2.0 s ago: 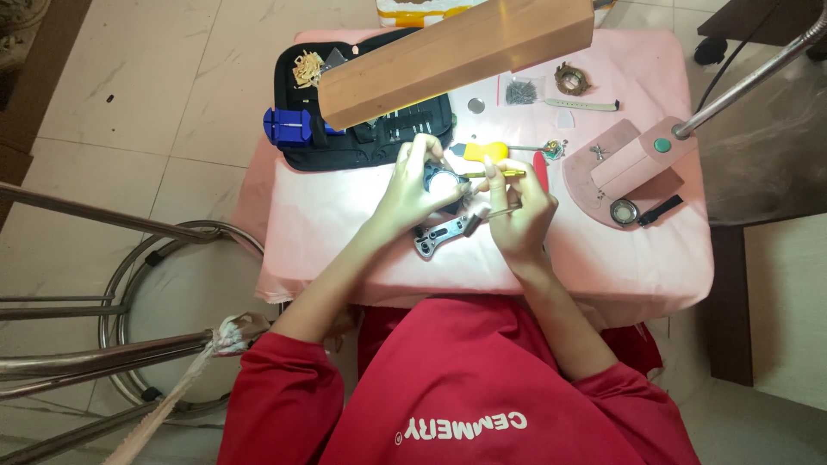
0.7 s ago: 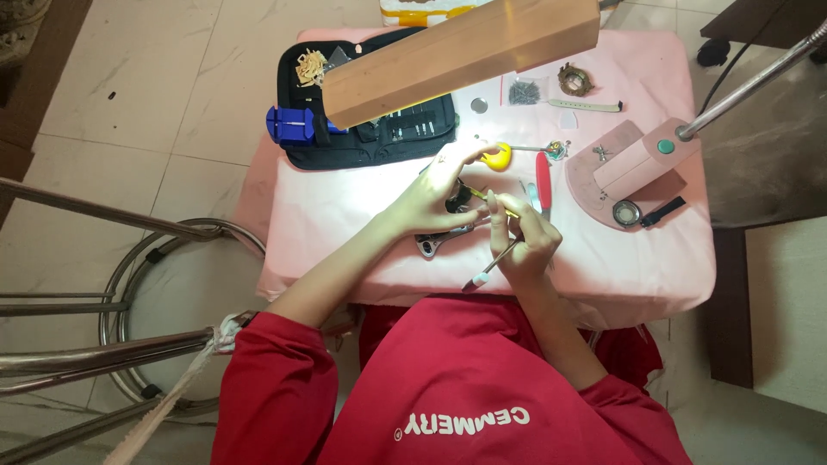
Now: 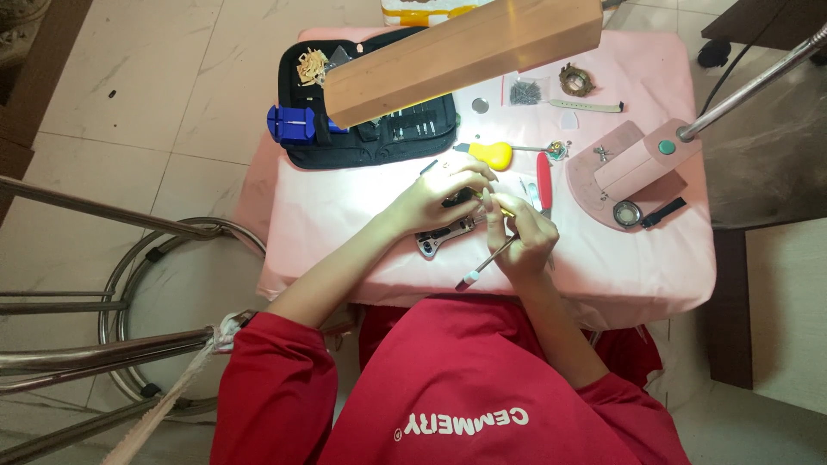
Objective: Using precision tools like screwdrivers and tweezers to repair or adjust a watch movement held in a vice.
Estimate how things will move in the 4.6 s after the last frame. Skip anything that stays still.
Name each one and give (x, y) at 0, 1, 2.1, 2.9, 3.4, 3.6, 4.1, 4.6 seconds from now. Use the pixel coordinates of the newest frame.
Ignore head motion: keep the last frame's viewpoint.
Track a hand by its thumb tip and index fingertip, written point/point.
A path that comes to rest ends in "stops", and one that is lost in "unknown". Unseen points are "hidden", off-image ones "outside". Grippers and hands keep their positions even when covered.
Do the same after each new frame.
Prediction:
thin gold pin tool: (498, 207) (483, 192) (483, 194) (485, 190) (486, 195) stops
small watchmaker's hammer: (491, 258) (514, 234) (552, 234) (519, 219) (508, 248) (507, 252) (501, 253) (499, 251)
left hand: (484, 201)/(490, 189) (482, 195)/(494, 189) (479, 193)/(490, 186) (453, 172)/(484, 152) (447, 162)/(482, 153) (449, 163)/(483, 159) (462, 175)/(490, 168) (481, 199)/(493, 191)
right hand: (491, 197)/(491, 202) (525, 240)/(523, 237) (542, 227)/(550, 230) (516, 202)/(516, 198) (505, 202)/(509, 200) (504, 204)/(507, 202) (497, 206)/(502, 204) (494, 203)/(498, 201)

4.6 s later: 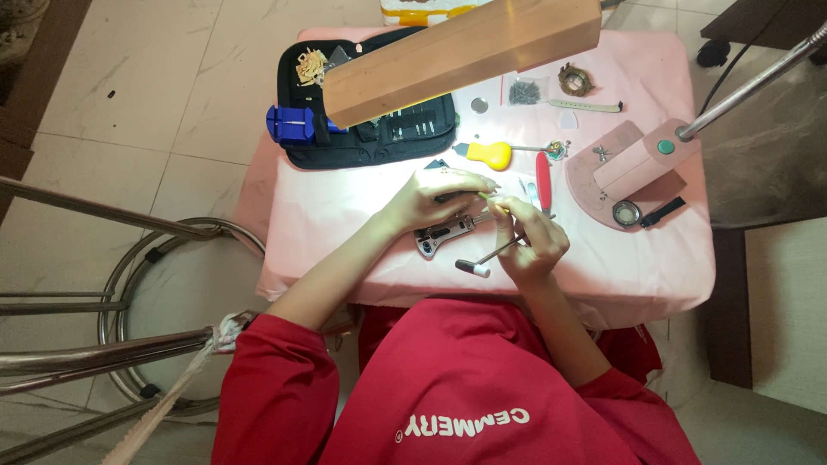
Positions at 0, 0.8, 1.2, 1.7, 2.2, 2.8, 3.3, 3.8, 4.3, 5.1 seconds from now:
small watchmaker's hammer: (499, 251) (569, 217) (554, 215) (541, 217) (533, 222) (539, 230) (533, 234) (532, 234) (530, 228) (536, 227)
right hand: (493, 202)/(498, 201) (569, 219)/(553, 230) (555, 223)/(540, 224) (549, 225)/(536, 207) (540, 225)/(525, 218) (549, 234)/(528, 233) (544, 241)/(527, 244) (545, 241)/(527, 245) (542, 234)/(524, 237) (545, 234)/(528, 236)

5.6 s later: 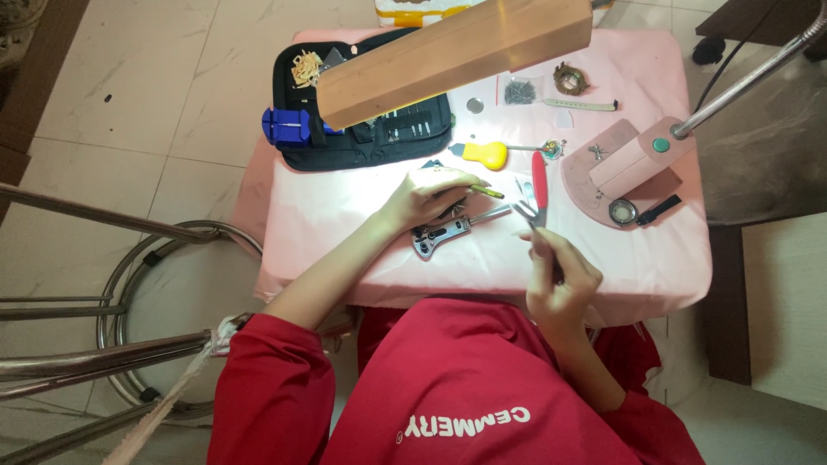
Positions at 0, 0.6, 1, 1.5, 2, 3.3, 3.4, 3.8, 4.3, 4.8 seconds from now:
thin gold pin tool: (483, 190) (481, 191) (483, 190) (483, 190) (483, 191) (474, 168) (475, 169) (476, 177) stops
small watchmaker's hammer: (535, 234) (528, 228) (540, 236) (548, 238) (540, 234) (533, 207) (531, 205) (525, 208) (520, 209) (519, 213)
left hand: (475, 190)/(483, 183) (476, 189)/(482, 182) (476, 190)/(482, 183) (475, 190)/(481, 183) (474, 189)/(481, 183) (463, 180)/(469, 172) (465, 180)/(471, 173) (467, 182)/(473, 174) (469, 186)/(474, 178) (473, 188)/(479, 179)
right hand: (537, 235)/(521, 236) (535, 232)/(521, 234) (536, 235)/(521, 235) (540, 237)/(522, 237) (544, 236)/(523, 240) (538, 211)/(518, 211) (536, 208)/(516, 209) (531, 212)/(510, 213) (533, 218)/(518, 214) (534, 222)/(515, 223)

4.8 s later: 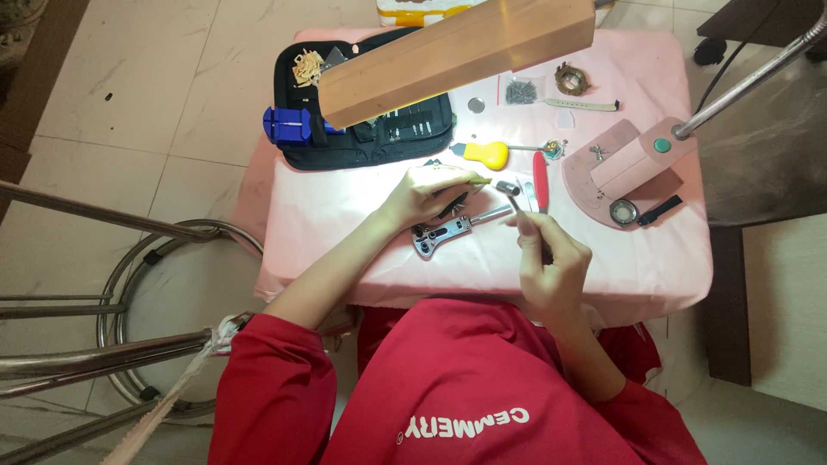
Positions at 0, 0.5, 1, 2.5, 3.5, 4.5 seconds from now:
black watch with round silver case: (451, 203) (451, 203) (446, 196) (446, 196) (441, 188) (437, 193)
thin gold pin tool: (474, 181) (476, 177) (462, 145) (435, 129) (501, 211) (505, 220)
left hand: (475, 187)/(480, 178) (473, 184)/(478, 174) (469, 167)/(477, 163) (462, 155)/(457, 157) (476, 209)/(480, 205) (449, 222)/(443, 171)
right hand: (535, 222)/(516, 223) (537, 220)/(515, 223) (532, 215)/(512, 216) (514, 211)/(507, 207) (476, 225)/(489, 218) (495, 210)/(489, 207)

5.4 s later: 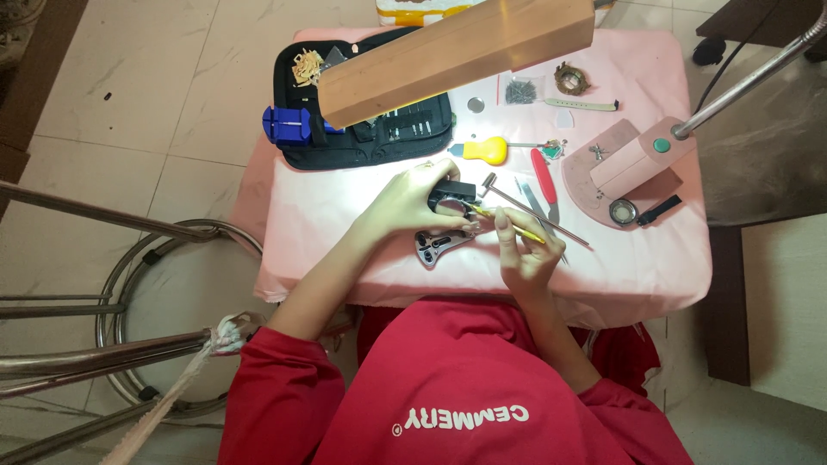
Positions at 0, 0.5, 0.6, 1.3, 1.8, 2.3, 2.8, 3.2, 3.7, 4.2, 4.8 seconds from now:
thin gold pin tool: (508, 223) (509, 218) (508, 218) (507, 215) (505, 213) (500, 224) (506, 220) (499, 206) (497, 197) (504, 203) (506, 212)
right hand: (498, 212)/(494, 213) (501, 207)/(497, 209) (502, 207)/(498, 207) (496, 205)/(490, 204) (491, 203)/(484, 202) (487, 215)/(485, 213) (497, 211)/(493, 211) (481, 204)/(479, 200) (477, 195)/(480, 193) (487, 199)/(489, 198) (492, 204)/(490, 205)

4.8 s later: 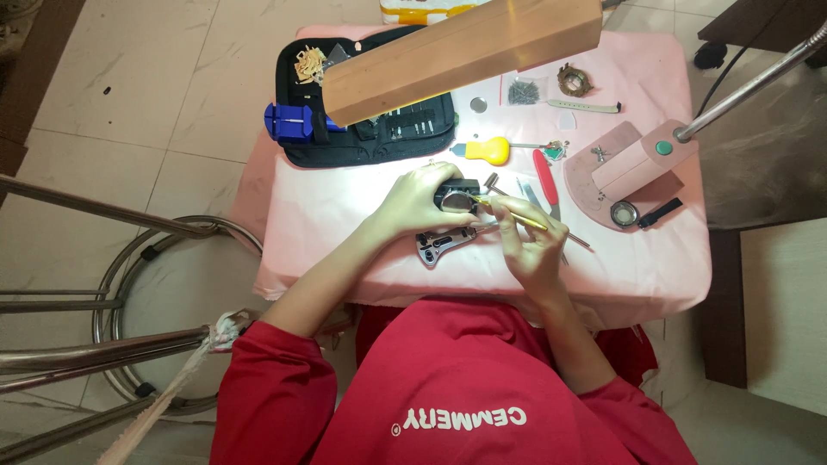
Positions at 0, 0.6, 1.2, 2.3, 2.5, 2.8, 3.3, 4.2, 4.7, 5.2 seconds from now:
thin gold pin tool: (509, 213) (506, 213) (509, 215) (512, 218) (509, 216) (513, 215) (512, 213) (510, 212) (511, 208) (513, 191)
right hand: (495, 204)/(493, 206) (493, 206)/(489, 204) (500, 206)/(498, 204) (501, 210)/(498, 210) (497, 207)/(493, 208) (500, 205)/(493, 204) (495, 204)/(492, 204) (498, 201)/(492, 202) (501, 199)/(492, 201) (502, 186)/(492, 190)

